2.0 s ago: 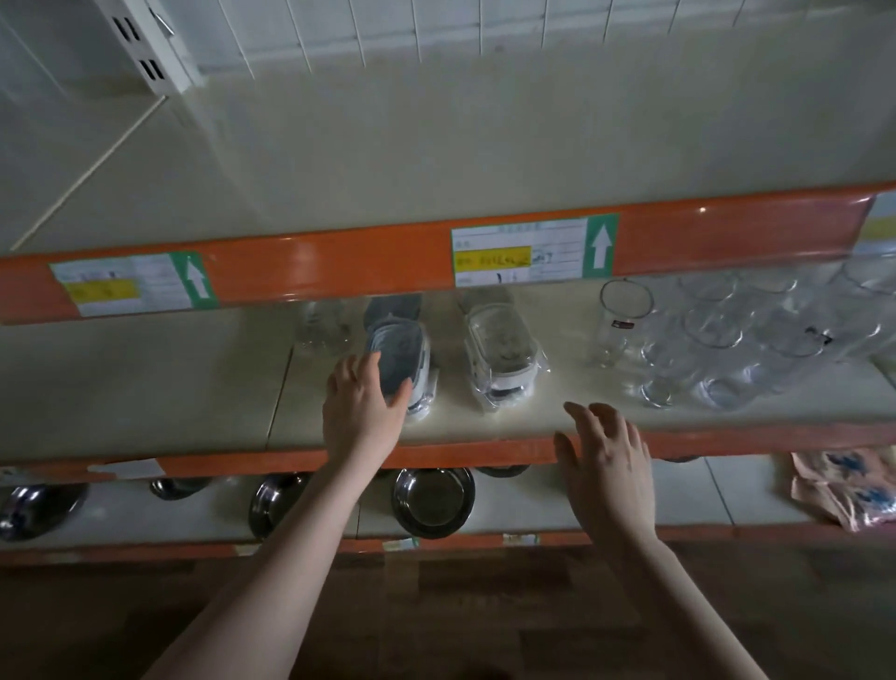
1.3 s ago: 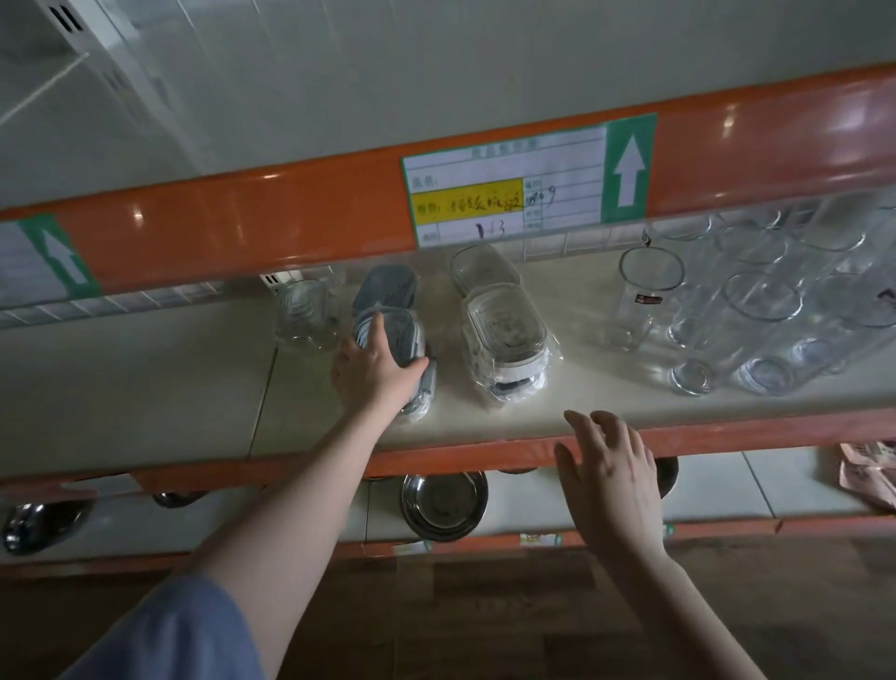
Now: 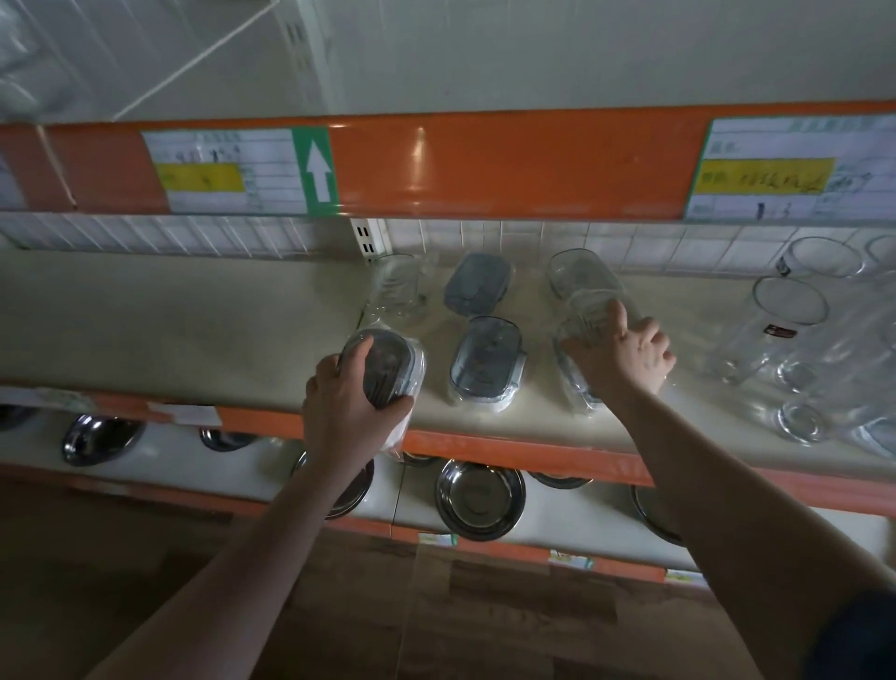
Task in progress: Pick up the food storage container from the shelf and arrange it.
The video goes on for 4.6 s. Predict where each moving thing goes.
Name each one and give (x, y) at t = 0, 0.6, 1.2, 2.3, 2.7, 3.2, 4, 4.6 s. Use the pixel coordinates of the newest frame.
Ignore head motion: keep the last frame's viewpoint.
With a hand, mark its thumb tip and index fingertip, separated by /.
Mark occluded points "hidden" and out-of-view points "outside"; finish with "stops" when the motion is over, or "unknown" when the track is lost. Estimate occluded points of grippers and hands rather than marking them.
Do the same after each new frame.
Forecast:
blue-lidded food container in plastic wrap: (384, 369) (369, 383) outside outside outside outside outside outside
clear-lidded food container in plastic wrap: (595, 325) (588, 364) (228, 495) outside outside outside outside outside
left hand: (411, 397)/(367, 341) (395, 412)/(351, 348) outside outside outside outside outside outside
right hand: (565, 337)/(616, 307) (557, 386)/(596, 346) (168, 520)/(275, 421) outside outside outside outside outside

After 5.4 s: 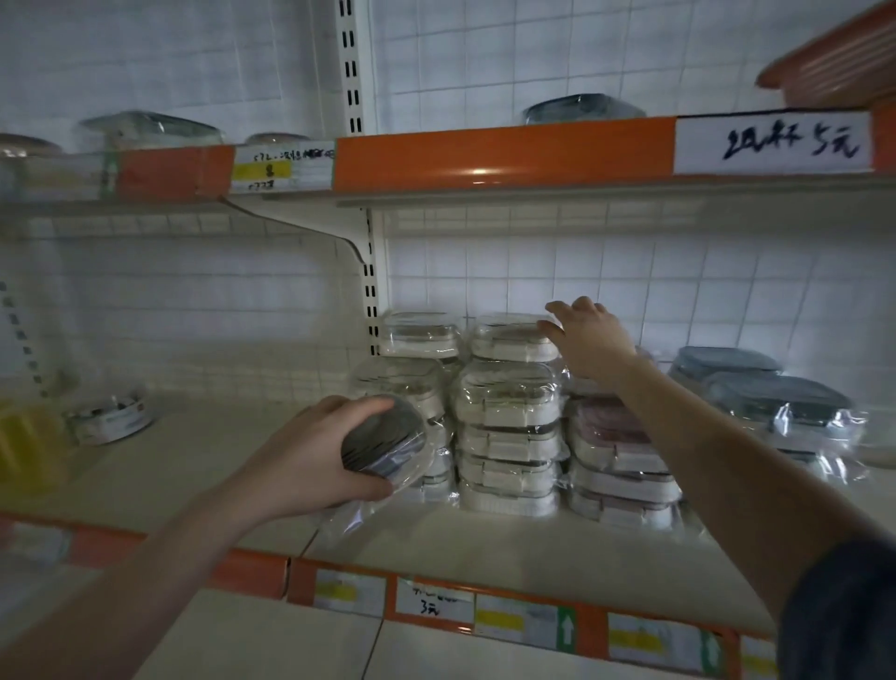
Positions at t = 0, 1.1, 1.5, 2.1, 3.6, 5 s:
blue-lidded food container in plastic wrap: (384, 442) (799, 435) (843, 377) (763, 348) (739, 346) (739, 346)
left hand: (391, 492)/(403, 396) (806, 483)/(804, 378) (856, 405)/(853, 328) (776, 371)/(777, 323) (838, 401)/(788, 356) outside
right hand: (542, 317)/(551, 304) outside outside outside outside outside

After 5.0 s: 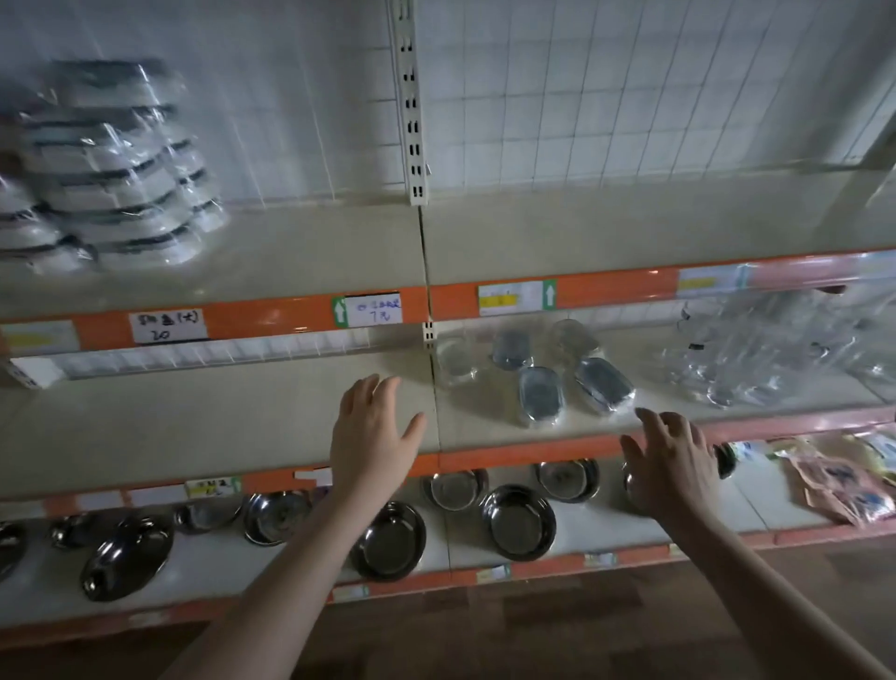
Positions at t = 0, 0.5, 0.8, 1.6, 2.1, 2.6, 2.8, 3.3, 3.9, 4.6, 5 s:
blue-lidded food container in plastic wrap: (540, 394) (540, 394) (540, 394) (544, 387) (536, 396) (514, 403) (513, 402) (512, 397) (484, 414) (202, 607) outside
blue-lidded food container in plastic wrap: (605, 384) (605, 384) (605, 384) (605, 384) (605, 384) (597, 378) (597, 379) (598, 383) (575, 392) (448, 470) (314, 443)
left hand: (420, 412)/(393, 380) (515, 389)/(490, 363) (536, 386)/(512, 362) (564, 398)/(526, 374) (555, 412)/(520, 379) (534, 415)/(498, 387) (532, 412)/(498, 387) (536, 404)/(493, 378) (517, 422)/(463, 391) (273, 641)/(152, 540) outside
right hand: (627, 447)/(643, 419) (671, 432)/(683, 411) (664, 411)/(673, 393) (624, 409)/(633, 384) (615, 405)/(626, 382) (585, 396)/(602, 367) (587, 397)/(596, 370) (591, 392)/(598, 371) (571, 405)/(574, 375) (434, 514)/(449, 422) (282, 509)/(308, 386)

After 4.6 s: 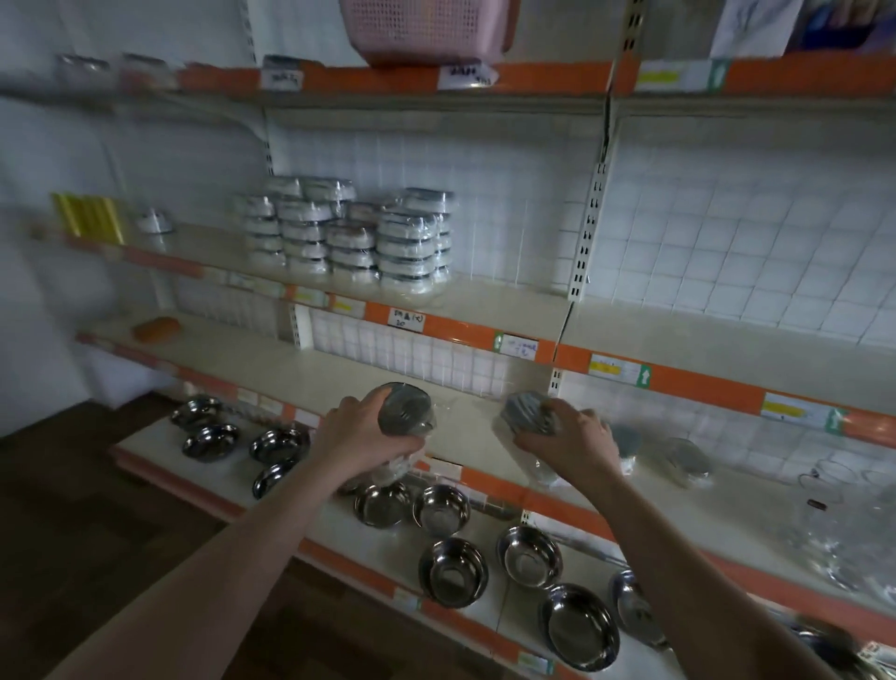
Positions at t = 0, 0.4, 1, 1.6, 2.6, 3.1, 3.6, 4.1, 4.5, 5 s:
blue-lidded food container in plastic wrap: (402, 415) (325, 373) (327, 259) (349, 212) (413, 205) stops
blue-lidded food container in plastic wrap: (529, 423) (472, 366) (445, 267) (444, 252) (495, 254) (488, 248) (474, 193) (436, 165) (425, 178) (428, 180)
left hand: (425, 438)/(393, 382) (342, 401)/(326, 333) (336, 277)/(330, 232) (342, 225)/(358, 189) (408, 202)/(426, 191) (404, 197)/(413, 187) (369, 196)/(370, 186) (350, 222)/(346, 212) (339, 219)/(336, 217) (344, 231)/(340, 230)
right hand: (514, 432)/(539, 399) (454, 379)/(479, 342) (426, 277)/(448, 254) (427, 260)/(455, 244) (474, 259)/(511, 256) (467, 254)/(502, 249) (465, 198)/(481, 180) (432, 166)/(438, 152) (421, 177)/(423, 168) (426, 178)/(445, 172)

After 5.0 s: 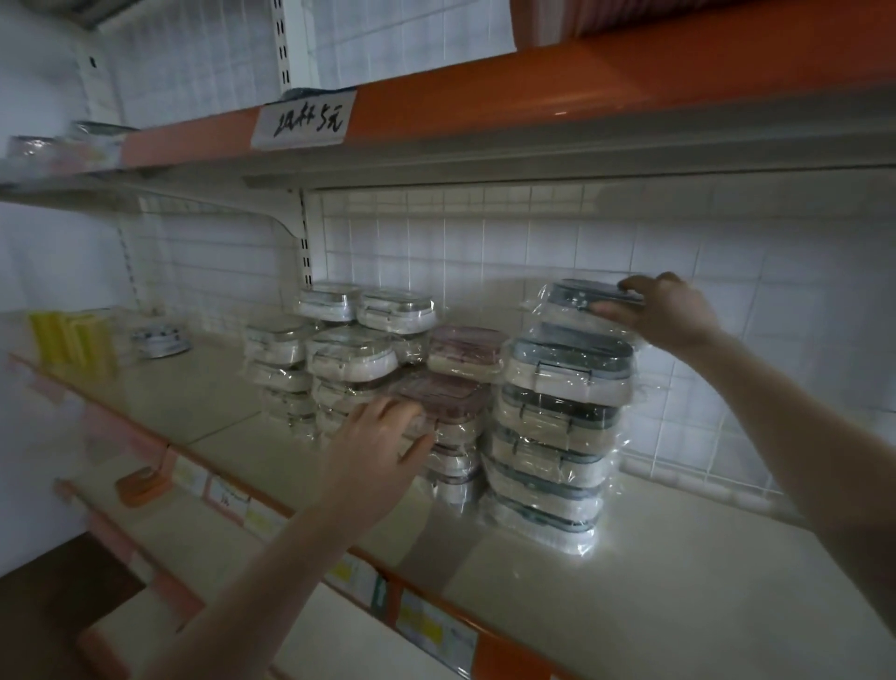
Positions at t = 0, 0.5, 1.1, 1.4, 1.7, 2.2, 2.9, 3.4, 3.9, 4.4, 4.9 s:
left hand: (429, 434)/(417, 420) (444, 461)/(429, 447) (440, 470)/(424, 453) (456, 472)/(443, 453) (452, 472)/(439, 456) (450, 477)/(432, 458) outside outside outside outside outside
right hand: (592, 306)/(619, 289) (615, 313)/(625, 287) (627, 312)/(629, 286) (629, 321)/(629, 298) (624, 317)/(621, 294) (674, 317)/(683, 297) outside unknown

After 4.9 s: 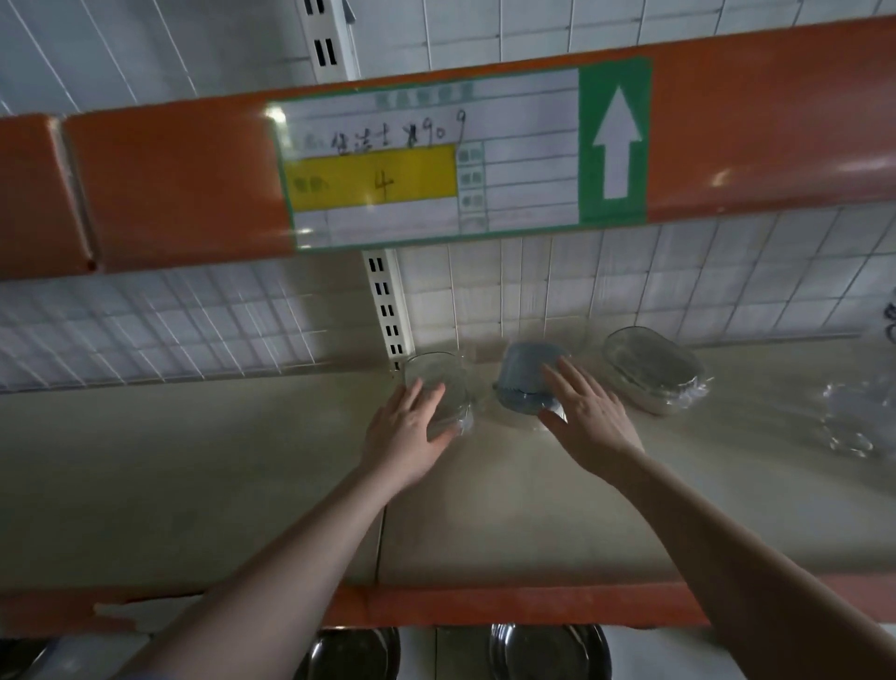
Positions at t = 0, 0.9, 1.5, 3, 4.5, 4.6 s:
clear-lidded food container in plastic wrap: (438, 388) (425, 485) (434, 476) outside outside outside
blue-lidded food container in plastic wrap: (529, 379) (574, 475) (566, 464) outside hidden hidden
left hand: (455, 419)/(440, 374) (448, 537)/(424, 494) (481, 493)/(396, 436) unknown
right hand: (537, 403)/(544, 355) (587, 515)/(571, 490) (510, 482)/(610, 432) unknown

